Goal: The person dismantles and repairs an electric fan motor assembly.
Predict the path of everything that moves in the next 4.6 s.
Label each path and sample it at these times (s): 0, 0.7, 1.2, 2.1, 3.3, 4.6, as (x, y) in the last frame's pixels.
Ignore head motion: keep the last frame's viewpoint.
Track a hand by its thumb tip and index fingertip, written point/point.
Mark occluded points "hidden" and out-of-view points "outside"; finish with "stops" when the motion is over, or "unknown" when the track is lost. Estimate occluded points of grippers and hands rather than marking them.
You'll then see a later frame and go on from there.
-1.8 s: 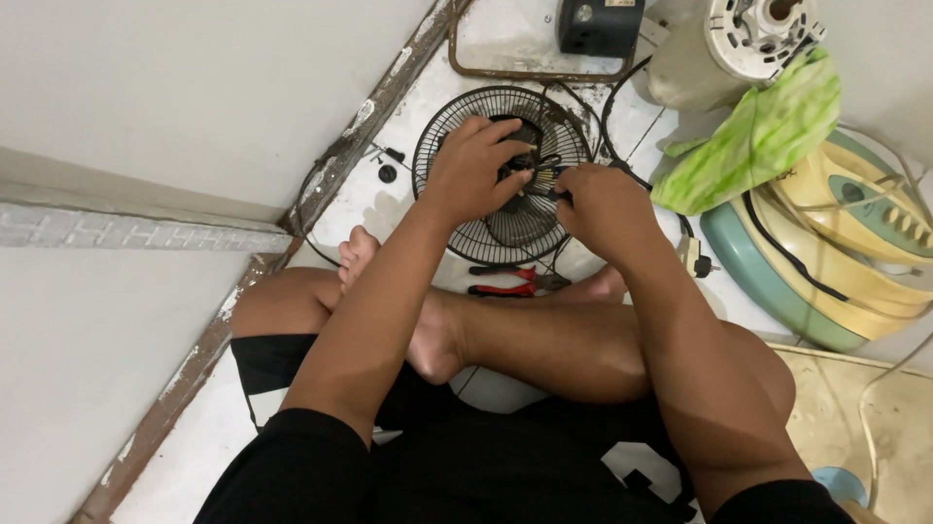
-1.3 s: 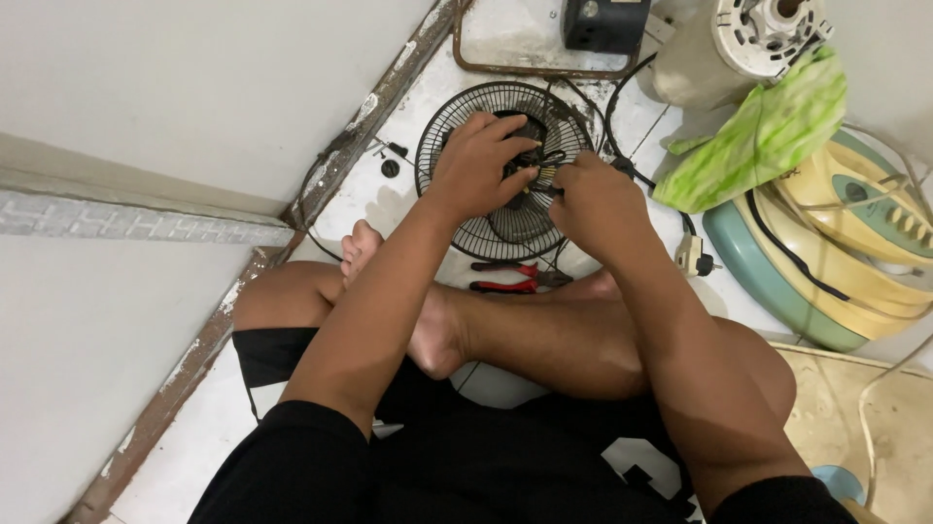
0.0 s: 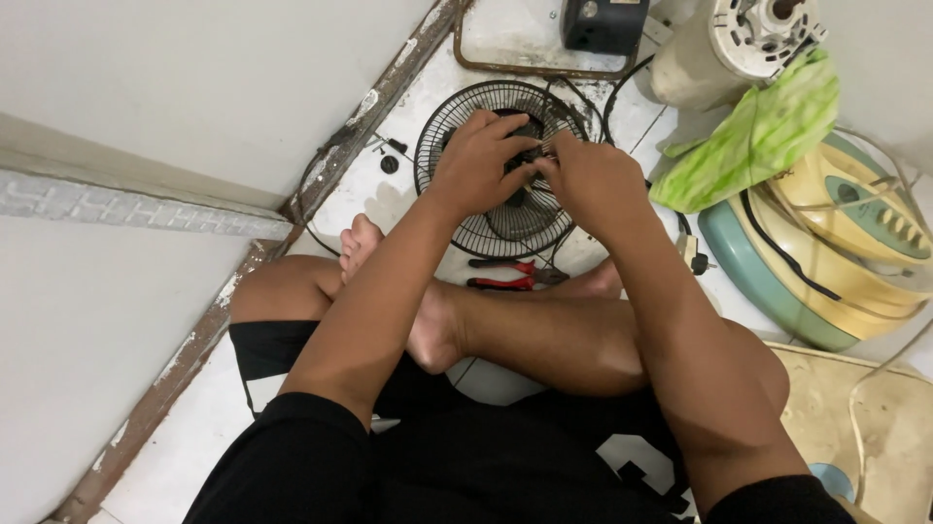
right hand: (539, 164)/(560, 154) (549, 167)/(563, 145) (542, 179)/(557, 145) (545, 166)/(564, 129) (556, 154)/(576, 131) (539, 168)/(553, 149)

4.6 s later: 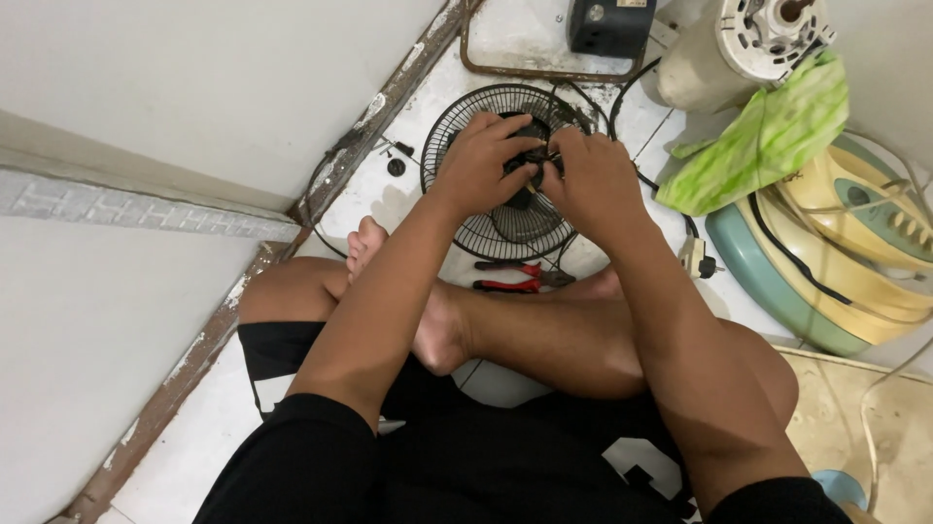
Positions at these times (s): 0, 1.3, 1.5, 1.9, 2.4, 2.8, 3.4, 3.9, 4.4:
black-handled screwdriver: (555, 167) (563, 165) (563, 167) (560, 166) (561, 167) (568, 170) (573, 188) (555, 189) (557, 189)
right hand: (543, 169)/(557, 149) (551, 168)/(563, 139) (562, 169)/(568, 135) (539, 170)/(559, 143) (568, 171)/(567, 136) (567, 179)/(571, 151) (574, 196)/(574, 191) (563, 199)/(560, 193) (542, 202)/(556, 194)

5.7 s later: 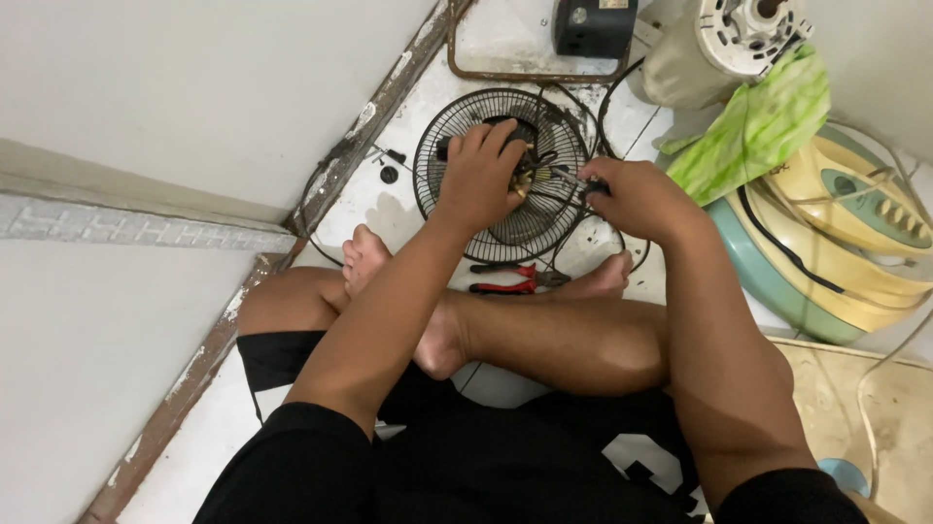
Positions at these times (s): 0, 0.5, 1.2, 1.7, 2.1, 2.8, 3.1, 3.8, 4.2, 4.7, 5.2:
black-handled screwdriver: (588, 183) (585, 187) (580, 197) (582, 198) (581, 197) (581, 199) (582, 202) (570, 187) (563, 189) (562, 188) (551, 189)
left hand: (521, 193)/(523, 147) (522, 181)/(520, 144) (526, 176)/(526, 154) (516, 192)/(528, 178) (521, 205)/(517, 185) (476, 192)/(490, 134) (479, 184)/(488, 141) (506, 189)/(483, 149) stops
right hand: (591, 203)/(583, 176) (593, 206)/(580, 178) (590, 213)/(577, 189) (589, 213)/(576, 190) (589, 213)/(574, 189) (589, 215)/(574, 187) (591, 215)/(578, 194) (572, 198)/(566, 183) (564, 201)/(561, 185) (563, 199)/(559, 185) (554, 196)/(552, 188)

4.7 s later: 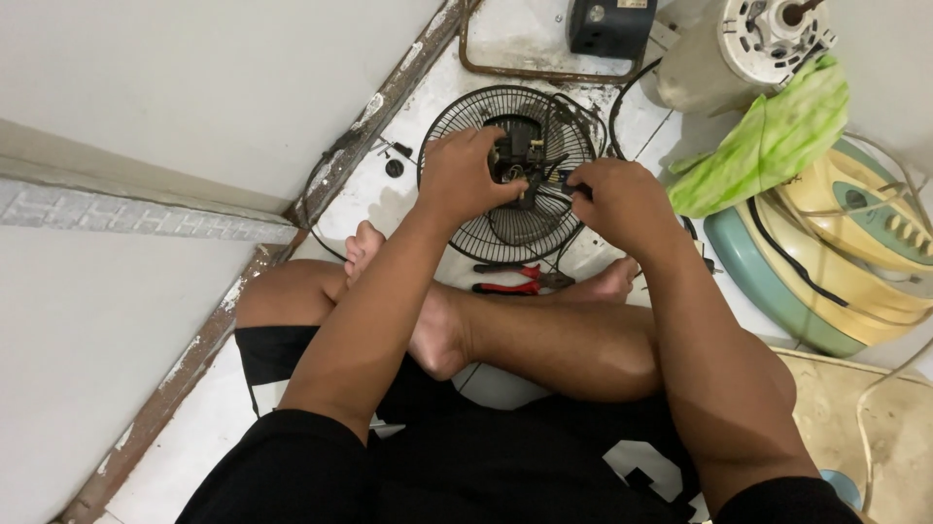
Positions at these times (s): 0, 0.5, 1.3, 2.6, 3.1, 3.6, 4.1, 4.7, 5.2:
black-handled screwdriver: (576, 188) (564, 187) (557, 163) stops
right hand: (577, 198)/(573, 184) (568, 195)/(566, 186) (541, 157)/(566, 143) (554, 159)/(565, 133) (563, 162)/(571, 131) (559, 163)/(571, 130) (554, 158)/(572, 132) (557, 151)/(571, 129) (542, 164)/(559, 130)

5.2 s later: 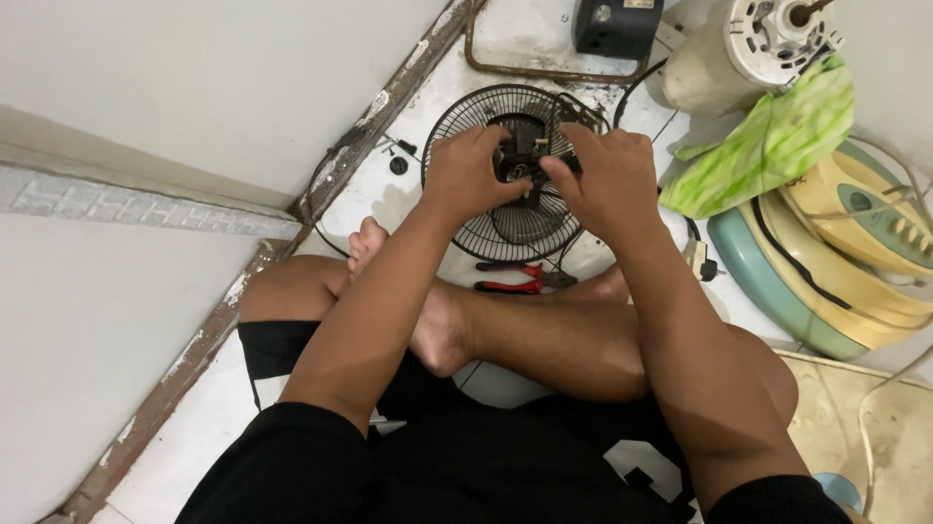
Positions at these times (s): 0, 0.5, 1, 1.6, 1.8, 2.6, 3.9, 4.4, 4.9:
black-handled screwdriver: (566, 164) (563, 168) (567, 168) (568, 174) (571, 174) (556, 187) (553, 180) stops
right hand: (547, 164)/(565, 130) (556, 164)/(555, 129) (563, 168)/(568, 130) (559, 177)/(576, 130) (567, 172)/(581, 148) (554, 197)/(564, 199) (544, 181)/(561, 195) (558, 167)/(571, 184) (543, 187)/(556, 187)

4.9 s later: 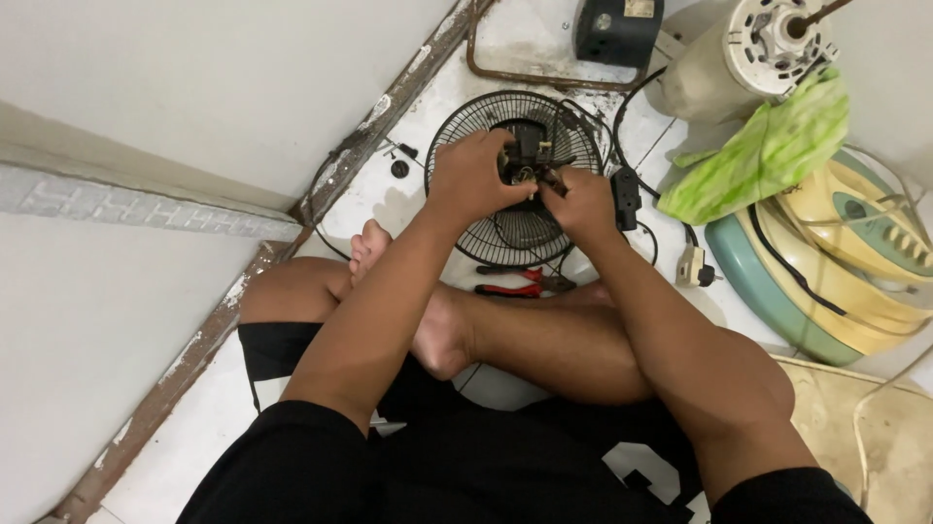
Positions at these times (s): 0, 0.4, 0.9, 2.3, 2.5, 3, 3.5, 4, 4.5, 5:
black-handled screwdriver: (554, 180) (553, 187) (552, 180) (584, 152) (561, 164) (587, 142) (600, 141) (632, 224) (606, 197) (593, 179)
left hand: (531, 191)/(511, 145) (532, 188)/(510, 141) (535, 185)/(511, 138) (545, 189)/(510, 139) (553, 187)/(538, 146) (383, 143)/(383, 139) (405, 145)/(391, 123) (533, 265)/(504, 194) (534, 232)/(536, 202) (540, 205)/(553, 132)
right hand: (541, 188)/(554, 189) (544, 185)/(551, 185) (544, 181)/(552, 181) (595, 141)/(594, 143) (562, 157)/(562, 160) (583, 145)/(579, 143) (597, 152)/(588, 142) (630, 203)/(625, 186) (599, 194)/(598, 171) (587, 193)/(589, 168)

